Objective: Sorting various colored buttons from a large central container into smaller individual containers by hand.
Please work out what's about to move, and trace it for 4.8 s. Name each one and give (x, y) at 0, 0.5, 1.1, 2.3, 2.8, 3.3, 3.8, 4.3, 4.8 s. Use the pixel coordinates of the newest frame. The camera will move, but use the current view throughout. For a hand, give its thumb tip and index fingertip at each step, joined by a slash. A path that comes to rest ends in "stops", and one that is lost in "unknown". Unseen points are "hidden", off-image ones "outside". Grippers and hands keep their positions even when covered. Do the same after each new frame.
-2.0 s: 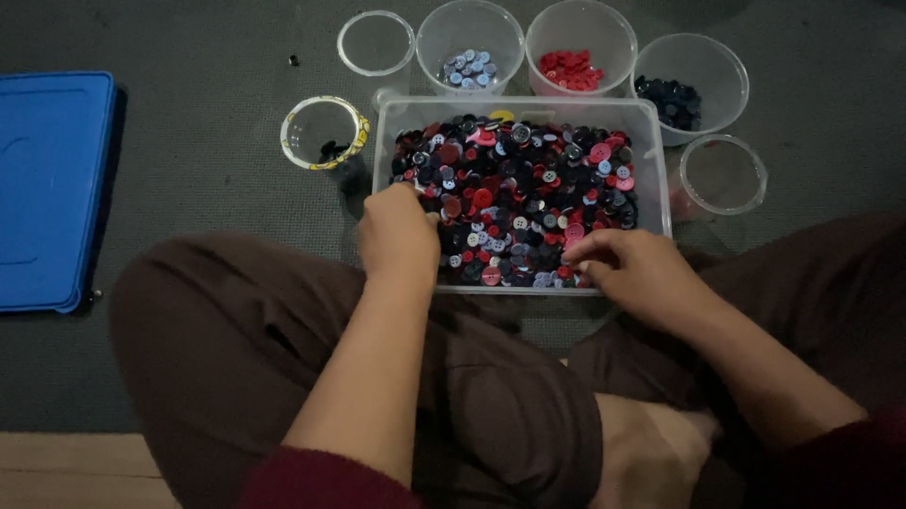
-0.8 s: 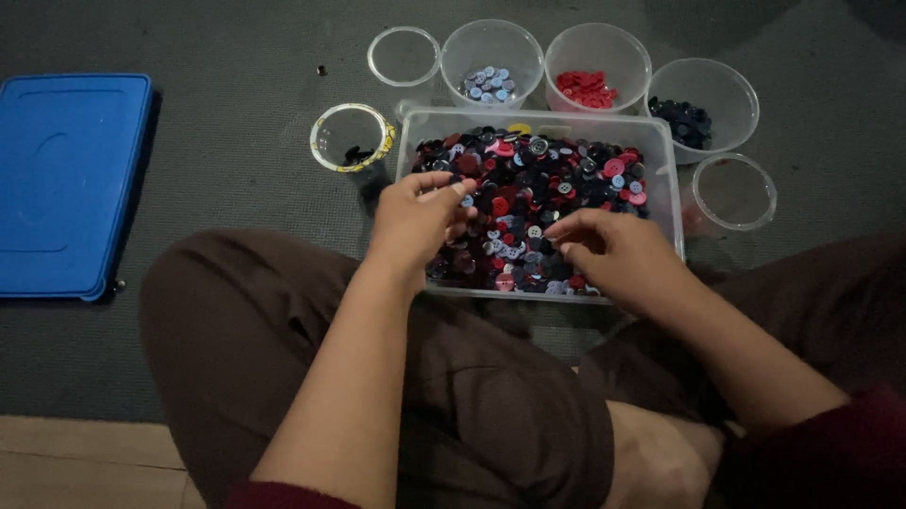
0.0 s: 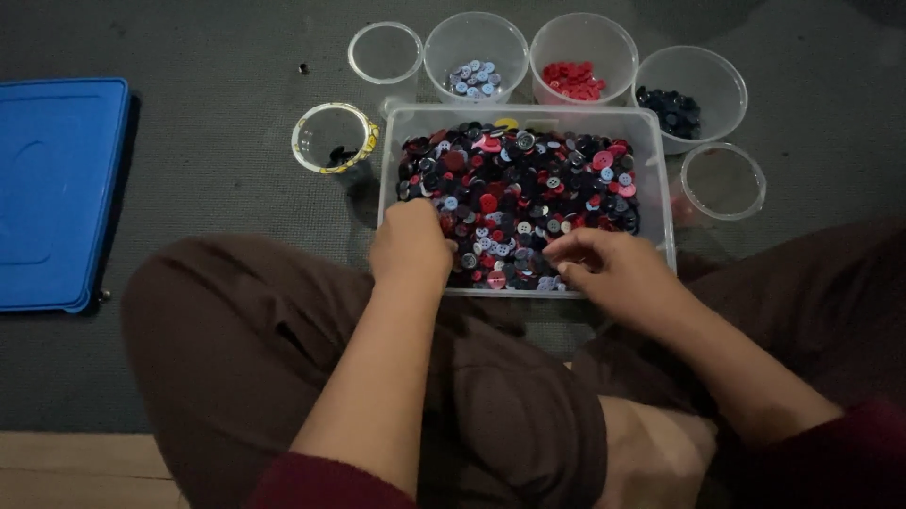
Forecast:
left hand: (435, 236)/(430, 238) (463, 213)/(443, 199) (399, 180)/(400, 174) (429, 247)/(430, 232) (415, 207)/(422, 191) (432, 242)/(443, 239) (455, 243)/(451, 232) (467, 207)/(459, 206) (450, 209)/(441, 204)
right hand: (566, 272)/(551, 259) (563, 275)/(548, 261) (557, 243)/(542, 227) (564, 234)/(550, 214) (571, 247)/(558, 229) (569, 250)/(558, 233) (570, 251)/(559, 236) (571, 251)/(559, 236) (584, 242)/(576, 225)

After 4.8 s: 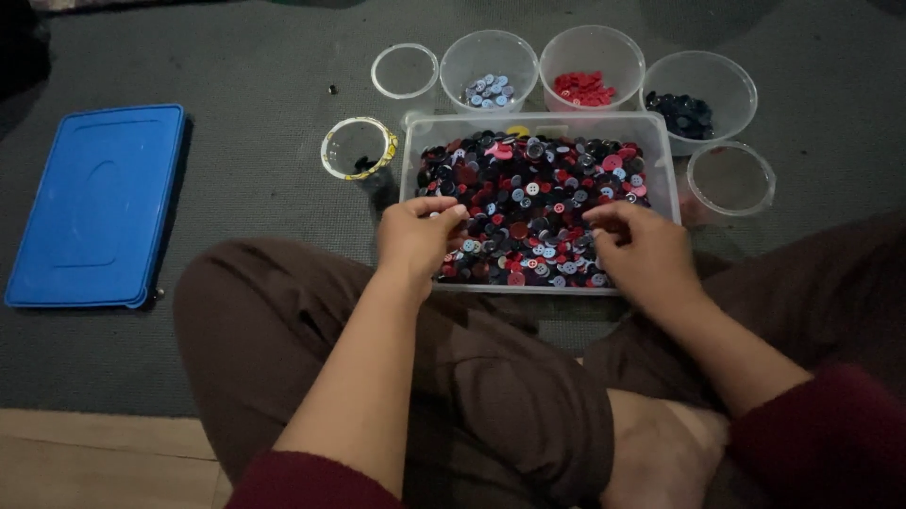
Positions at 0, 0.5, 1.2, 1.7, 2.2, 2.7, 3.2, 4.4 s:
left hand: (461, 209)/(453, 205) (495, 242)/(466, 224) (482, 250)/(470, 227) (472, 232)/(473, 219) (453, 221)/(458, 201) (478, 217)/(478, 199) (403, 144)/(408, 145) (433, 178)/(440, 176)
right hand: (594, 238)/(586, 222) (631, 266)/(611, 244) (571, 245)/(549, 223) (533, 277)/(512, 253) (549, 198)/(524, 174) (528, 221)/(526, 211) (488, 189)/(481, 157) (513, 230)/(500, 207)

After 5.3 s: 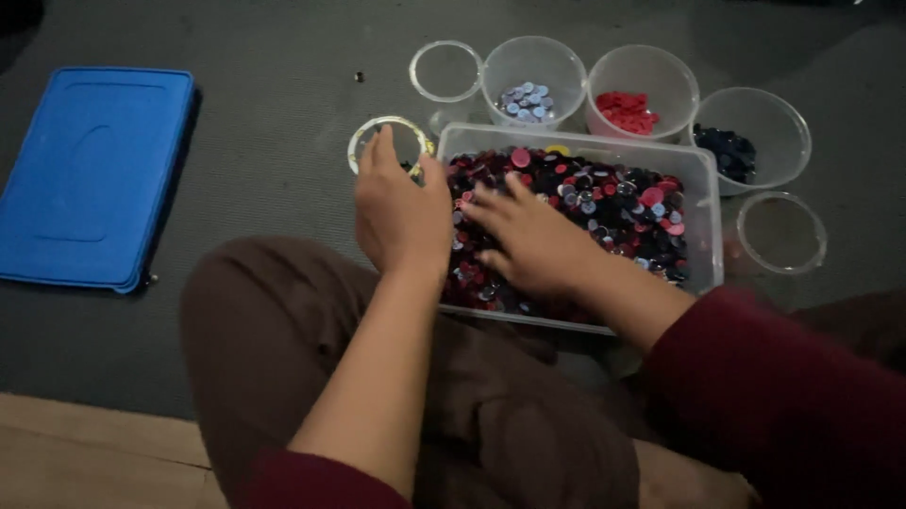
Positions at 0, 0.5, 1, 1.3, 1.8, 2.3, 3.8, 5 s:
left hand: (422, 161)/(385, 133) (462, 207)/(458, 186) (465, 202)/(466, 211) (501, 200)/(483, 187) (503, 213)/(500, 209) (499, 227)/(503, 207) (391, 147)/(368, 141) (416, 140)/(413, 134)
right hand: (490, 258)/(472, 214) (513, 284)/(502, 270) (548, 276)/(531, 268) (561, 269)/(544, 258) (559, 263)/(542, 253) (567, 258)/(555, 245) (465, 190)/(462, 172) (586, 221)/(596, 184)

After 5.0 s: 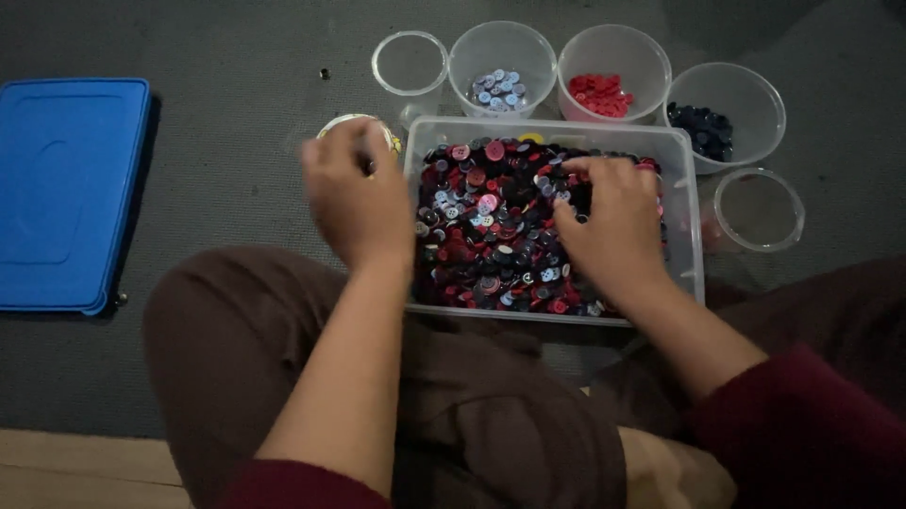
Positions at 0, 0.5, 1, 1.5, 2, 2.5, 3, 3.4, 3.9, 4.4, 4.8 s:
left hand: (376, 136)/(372, 130) (491, 190)/(494, 182) (512, 214)/(523, 201) (552, 231)/(515, 174) (546, 231)/(540, 218) (454, 183)/(456, 174) (466, 180)/(466, 173) (367, 128)/(362, 125) (412, 150)/(398, 134) (501, 199)/(493, 177) (483, 213)/(479, 195)
right hand: (561, 209)/(568, 170) (565, 236)/(556, 199) (598, 247)/(579, 216) (599, 249)/(580, 221) (569, 186)/(556, 140) (553, 214)/(537, 183) (601, 223)/(581, 196) (580, 232)/(585, 198) (614, 188)/(631, 158) (506, 249)/(488, 228) (599, 216)/(574, 194)

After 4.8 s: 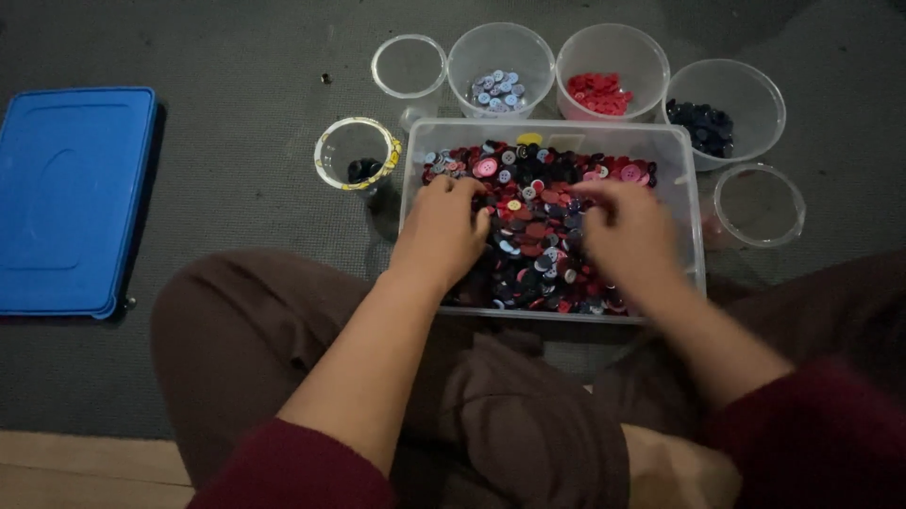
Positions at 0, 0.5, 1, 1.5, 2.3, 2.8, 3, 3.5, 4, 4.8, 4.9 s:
black button: hidden hidden hidden hidden hidden hidden hidden (616, 195) (562, 210) (325, 124) (330, 134)
left hand: (482, 214)/(478, 196) (488, 203)/(485, 159) (486, 217)/(483, 192) (485, 217)/(475, 182) (504, 206)/(489, 204) (507, 181)/(486, 177) (502, 185)/(498, 181) (503, 191)/(499, 192) (557, 218)/(557, 202) (346, 121)/(318, 119) (350, 135)/(320, 131)
right hand: (597, 215)/(572, 194) (510, 231)/(494, 211) (578, 276)/(560, 235) (557, 243)/(570, 201) (585, 265)/(572, 242) (630, 232)/(636, 208) (611, 230)/(622, 213) (612, 210)/(623, 204) (562, 229)/(563, 203) (556, 212)/(558, 188) (521, 205)/(518, 184)

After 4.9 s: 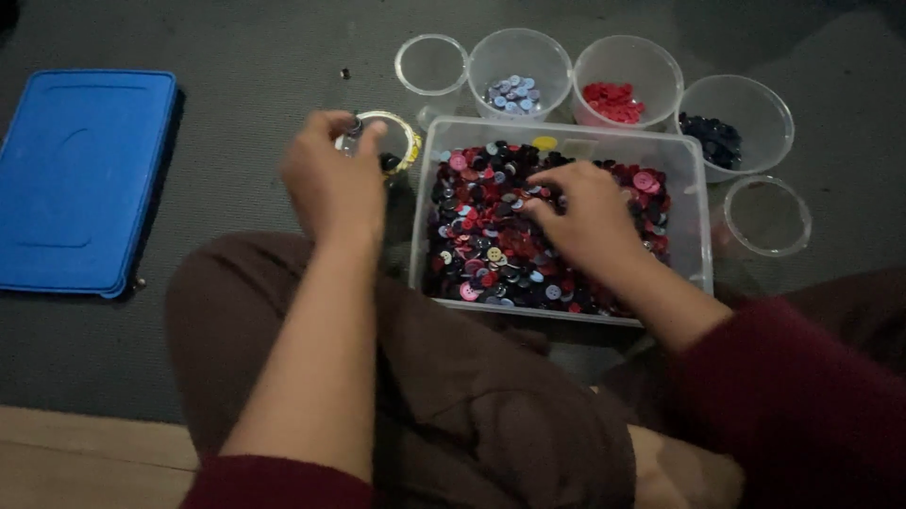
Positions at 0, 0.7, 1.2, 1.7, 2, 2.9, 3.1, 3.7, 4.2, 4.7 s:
left hand: (373, 130)/(345, 125) (511, 215)/(487, 184) (512, 197)/(497, 173) (511, 230)/(504, 212) (496, 223)/(490, 201) (525, 197)/(524, 190) (534, 203)/(525, 193) (538, 216)/(499, 226) (464, 132)/(428, 139) (410, 157)/(373, 140)
right hand: (534, 206)/(532, 186) (629, 258)/(635, 223) (607, 266)/(617, 235) (578, 237)/(578, 215) (631, 219)/(629, 198) (605, 260)/(597, 242) (604, 263)/(597, 245) (596, 280)/(591, 258) (611, 228)/(606, 212) (556, 225)/(554, 209)

